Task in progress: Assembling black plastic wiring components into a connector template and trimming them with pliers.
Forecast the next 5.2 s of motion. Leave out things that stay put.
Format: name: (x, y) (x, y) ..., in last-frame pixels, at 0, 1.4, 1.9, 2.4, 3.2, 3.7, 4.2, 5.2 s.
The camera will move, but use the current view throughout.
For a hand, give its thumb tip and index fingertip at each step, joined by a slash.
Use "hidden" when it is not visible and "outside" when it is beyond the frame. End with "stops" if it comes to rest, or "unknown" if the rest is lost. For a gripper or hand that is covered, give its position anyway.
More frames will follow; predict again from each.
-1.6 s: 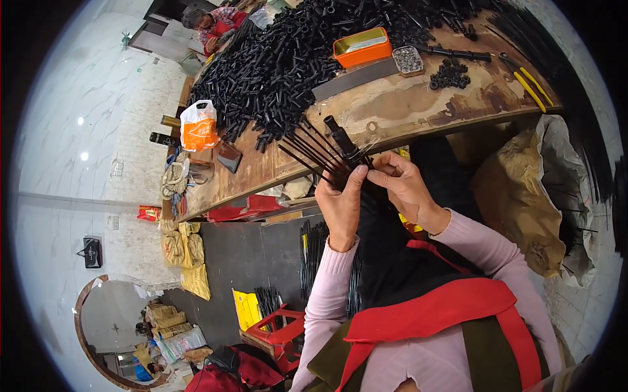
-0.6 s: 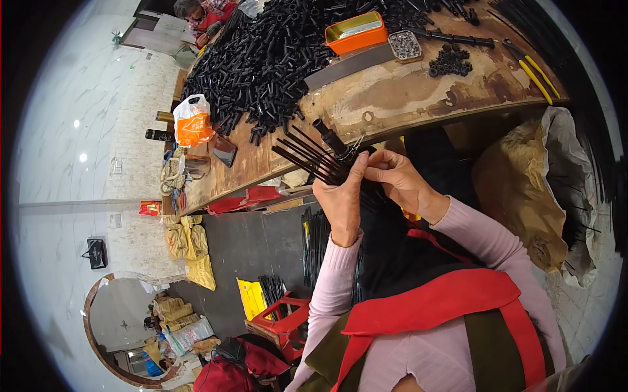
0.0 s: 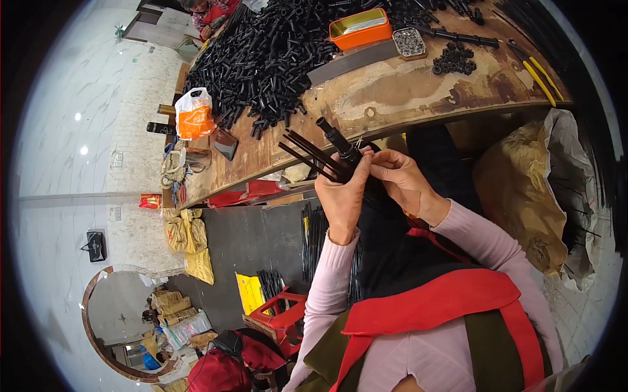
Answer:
black umbrella rib assembly: (345, 165) (361, 173) (379, 172) (375, 180) (378, 179) (375, 179) (384, 180) (369, 177)
yellow-handled pliers: (533, 71) (524, 60) (459, 163) (417, 185) (424, 185) (416, 176) (425, 211) (407, 162)
left hand: (368, 158)/(364, 150) (381, 179)/(382, 168) (404, 174)/(403, 159) (398, 189)/(404, 160) (401, 189)/(412, 163) (399, 185)/(406, 160) (403, 189)/(407, 191) (388, 179)/(390, 188)
right hand: (374, 166)/(372, 158) (517, 68)/(529, 63) (468, 171)/(451, 152) (448, 175)/(413, 151) (455, 204)/(454, 170) (448, 188)/(447, 159) (444, 197)/(456, 225) (446, 156)/(406, 131)

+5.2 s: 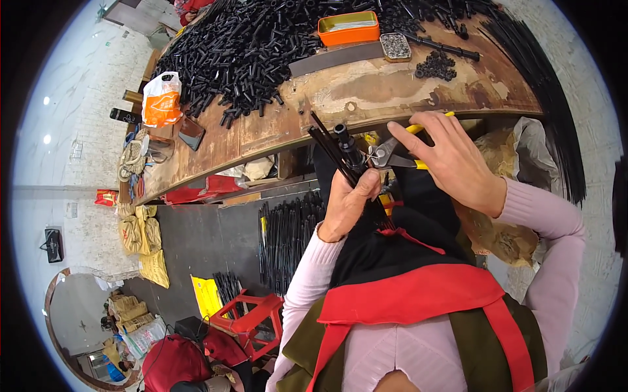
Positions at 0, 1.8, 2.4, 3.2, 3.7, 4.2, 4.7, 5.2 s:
black umbrella rib assembly: (353, 167) (359, 166) (381, 176) (352, 171) (350, 178) (353, 176) (357, 133) (374, 134)
yellow-handled pliers: (408, 147) (419, 177) (440, 158) (405, 191) (405, 195) (409, 191) (417, 61) (393, 55)
left hand: (374, 169)/(373, 179) (382, 168)/(388, 150) (375, 179)/(392, 131) (374, 185)/(378, 162) (372, 191)/(366, 179) (372, 191)/(371, 181) (368, 138)/(375, 140) (385, 140)/(392, 142)
right hand: (429, 151)/(396, 123) (439, 180)/(435, 164) (438, 171)/(441, 155) (405, 199)/(413, 213) (405, 198)/(407, 218) (403, 200)/(421, 224) (420, 72)/(421, 64) (404, 57)/(403, 53)

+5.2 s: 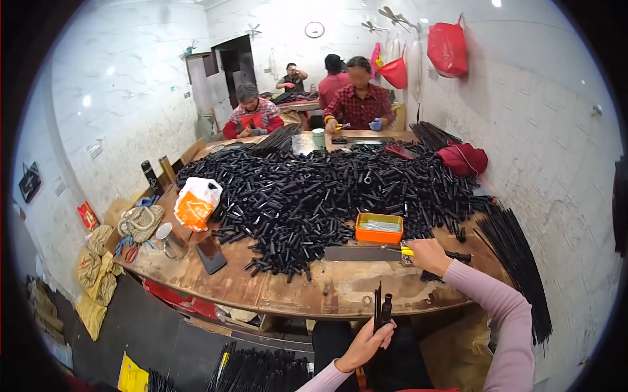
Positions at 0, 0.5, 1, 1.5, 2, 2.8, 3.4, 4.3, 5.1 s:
black umbrella rib assembly: (382, 318) (381, 326) (362, 333) (374, 341) (379, 344) (375, 349) (370, 343) (370, 352) (285, 317)
yellow-handled pliers: (403, 252) (407, 236) (417, 226) (411, 320) (424, 320) (425, 330) (409, 317) (413, 355) (408, 285)
left hand: (390, 324)/(394, 326) (389, 333)/(393, 334) (371, 337)/(378, 335) (368, 337)/(387, 319) (376, 340)/(390, 321) (370, 346)/(390, 328) (366, 340)/(390, 322) (358, 347)/(382, 344) (263, 301)/(280, 291)
right hand: (412, 255)/(411, 251) (410, 245)/(413, 241) (406, 237)/(408, 243) (395, 334)/(386, 335) (401, 336)/(402, 332) (393, 346)/(399, 335) (396, 336)/(397, 330) (408, 363)/(417, 367) (399, 309)/(407, 298)

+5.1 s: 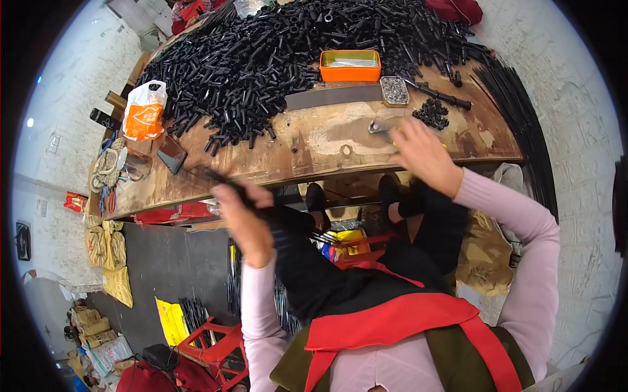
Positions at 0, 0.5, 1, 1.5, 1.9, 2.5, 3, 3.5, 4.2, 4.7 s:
black umbrella rib assembly: (245, 199) (398, 203) (374, 229) (380, 237) (382, 234) (380, 231) (381, 234) (398, 221) (414, 208) (398, 230)
small black plastic notched cap: hidden hidden hidden hidden hidden hidden hidden hidden (434, 157) (425, 190)
left hand: (212, 190)/(234, 169) (296, 202)/(311, 197) (364, 220)/(371, 211) (375, 236)/(369, 215) (382, 223)/(372, 212) (385, 224)/(368, 221) (381, 234)/(375, 225) (402, 215)/(389, 213) (426, 213)/(431, 191) (416, 219)/(421, 198)
right hand: (387, 166)/(395, 151) (482, 208)/(496, 180) (383, 229)/(382, 220) (378, 244)/(378, 226) (381, 227)/(382, 211) (386, 228)/(397, 213) (390, 229)/(401, 218) (451, 126)/(452, 121) (443, 161)/(437, 148) (437, 191)/(430, 183)

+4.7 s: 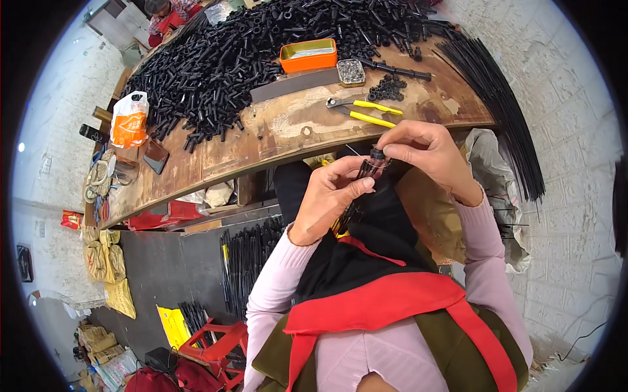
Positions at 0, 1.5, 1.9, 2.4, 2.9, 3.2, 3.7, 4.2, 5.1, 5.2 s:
black umbrella rib assembly: (357, 196) (354, 207) (345, 206) (326, 198) (322, 196) (325, 200) (329, 174) (325, 184) (322, 242) (336, 241)
yellow-handled pliers: (362, 110) (362, 110) (362, 110) (362, 110) (362, 110) (362, 110) (362, 111) (382, 100) (372, 219) (380, 239)
small black plastic notched cap: (378, 154) (377, 179) (347, 167) (302, 150) (295, 149) (295, 152) (317, 148) (296, 158) (308, 223) (323, 229)
left hand: (373, 184)/(377, 164) (363, 183)/(369, 179) (355, 181)/(338, 170) (314, 166)/(294, 144) (303, 158)/(299, 137) (308, 157)/(302, 137) (328, 156)/(328, 148) (330, 161)/(323, 142) (335, 241)/(336, 201) (345, 246)/(348, 210)
right hand: (390, 153)/(382, 147) (384, 190)/(386, 172) (351, 182)/(350, 160) (326, 191)/(325, 188) (318, 185)/(318, 183) (316, 188)/(319, 181) (380, 127)/(390, 110) (373, 115)/(368, 114) (388, 237)/(367, 215) (387, 265)/(374, 238)

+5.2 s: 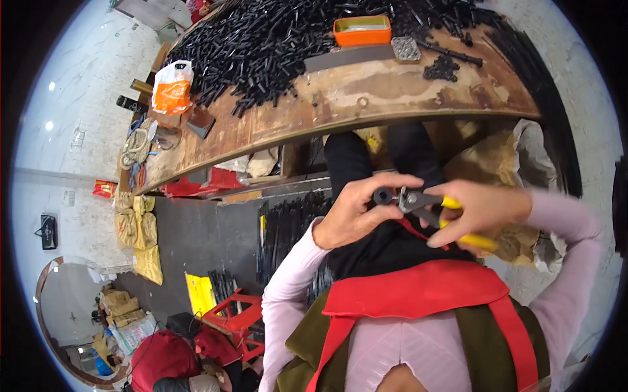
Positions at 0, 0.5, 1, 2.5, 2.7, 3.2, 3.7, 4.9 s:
black umbrella rib assembly: (394, 210) (399, 185) (397, 183) (393, 152) (395, 149) (390, 173) (379, 197) (399, 168)
yellow-handled pliers: (440, 211) (446, 169) (436, 146) (411, 54) (399, 50) (414, 25) (416, 24) (444, 100)
small black plastic notched cap: (383, 196) (385, 162) (379, 154) (376, 126) (386, 126) (392, 149) (377, 171) (398, 128)
left hand: (405, 214)/(408, 180) (409, 176)/(414, 156) (405, 168)/(407, 145) (383, 125)/(386, 113) (403, 128)/(404, 120) (407, 154)/(410, 142) (392, 176)/(398, 161) (394, 125)/(409, 110)
right hand: (443, 239)/(431, 211) (453, 212)/(445, 195) (450, 177)/(440, 148) (427, 70)/(423, 63) (416, 56)/(409, 53) (407, 41)/(412, 45) (405, 34)/(406, 37) (416, 129)/(409, 128)

